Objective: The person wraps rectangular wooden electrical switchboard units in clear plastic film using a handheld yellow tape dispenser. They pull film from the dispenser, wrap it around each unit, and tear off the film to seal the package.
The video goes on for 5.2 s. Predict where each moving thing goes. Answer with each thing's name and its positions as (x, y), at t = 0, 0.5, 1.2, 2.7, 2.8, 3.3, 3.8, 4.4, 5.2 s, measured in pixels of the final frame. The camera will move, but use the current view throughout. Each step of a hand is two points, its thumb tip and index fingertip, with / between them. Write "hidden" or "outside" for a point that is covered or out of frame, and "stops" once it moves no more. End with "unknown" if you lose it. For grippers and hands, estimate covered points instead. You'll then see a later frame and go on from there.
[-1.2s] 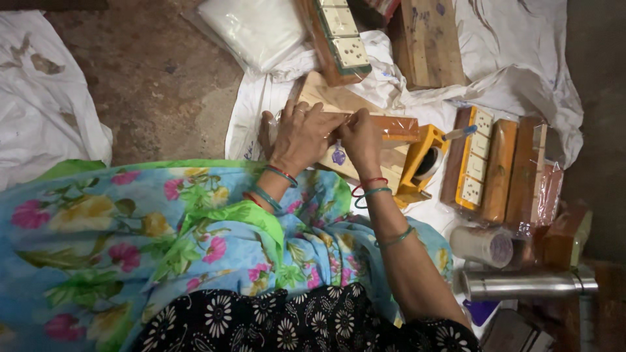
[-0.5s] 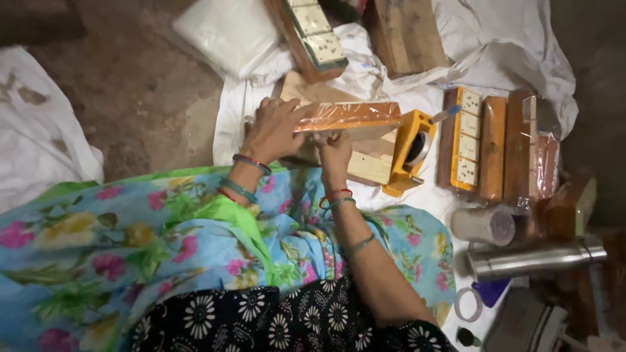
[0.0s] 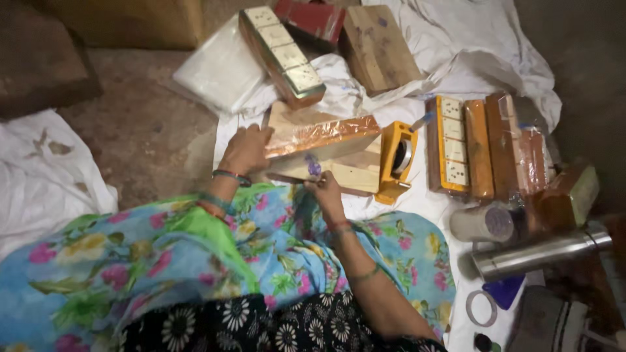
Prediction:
plastic-wrapped orange wooden switchboard: (318, 140) (348, 140) (369, 115) (405, 130) (409, 132) (413, 138) (371, 114) (358, 110) (349, 108)
left hand: (268, 156)/(272, 131) (350, 109)/(331, 104) (389, 88)/(384, 57) (408, 110)/(421, 62) (414, 114)/(427, 65) (414, 125)/(436, 82) (372, 89)/(375, 47) (366, 60)/(366, 69) (347, 118)/(315, 44)
right hand: (306, 183)/(313, 178) (325, 164)/(358, 140) (383, 147)/(392, 119) (480, 152)/(473, 152) (499, 124)/(492, 120) (418, 111)/(425, 107) (418, 89)/(420, 86) (382, 90)/(399, 69) (422, 164)/(423, 165)

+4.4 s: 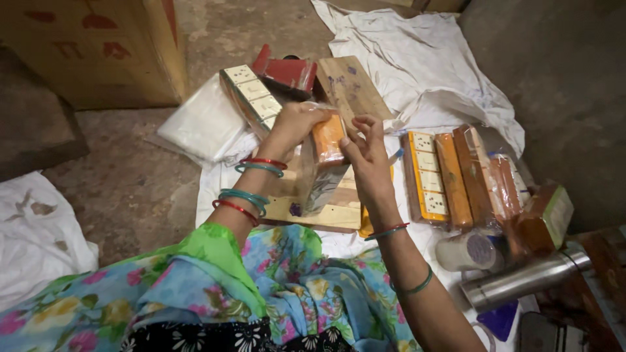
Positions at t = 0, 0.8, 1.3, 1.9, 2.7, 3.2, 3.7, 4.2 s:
plastic-wrapped orange wooden switchboard: (325, 158) (313, 160) (307, 149) (318, 156) (308, 158) (304, 155) (308, 165) (318, 156)
left hand: (327, 111)/(330, 119) (313, 169)/(273, 106) (316, 155)/(303, 107) (324, 161)/(323, 133) (322, 158)/(327, 134) (309, 171)/(261, 119) (296, 214)/(270, 184) (296, 216)/(268, 178)
right hand: (343, 141)/(358, 119) (400, 197)/(402, 198) (388, 215)/(385, 216) (379, 192)/(376, 198) (328, 158)/(343, 162) (399, 197)/(404, 199) (392, 208)/(390, 208) (367, 240)/(367, 230)

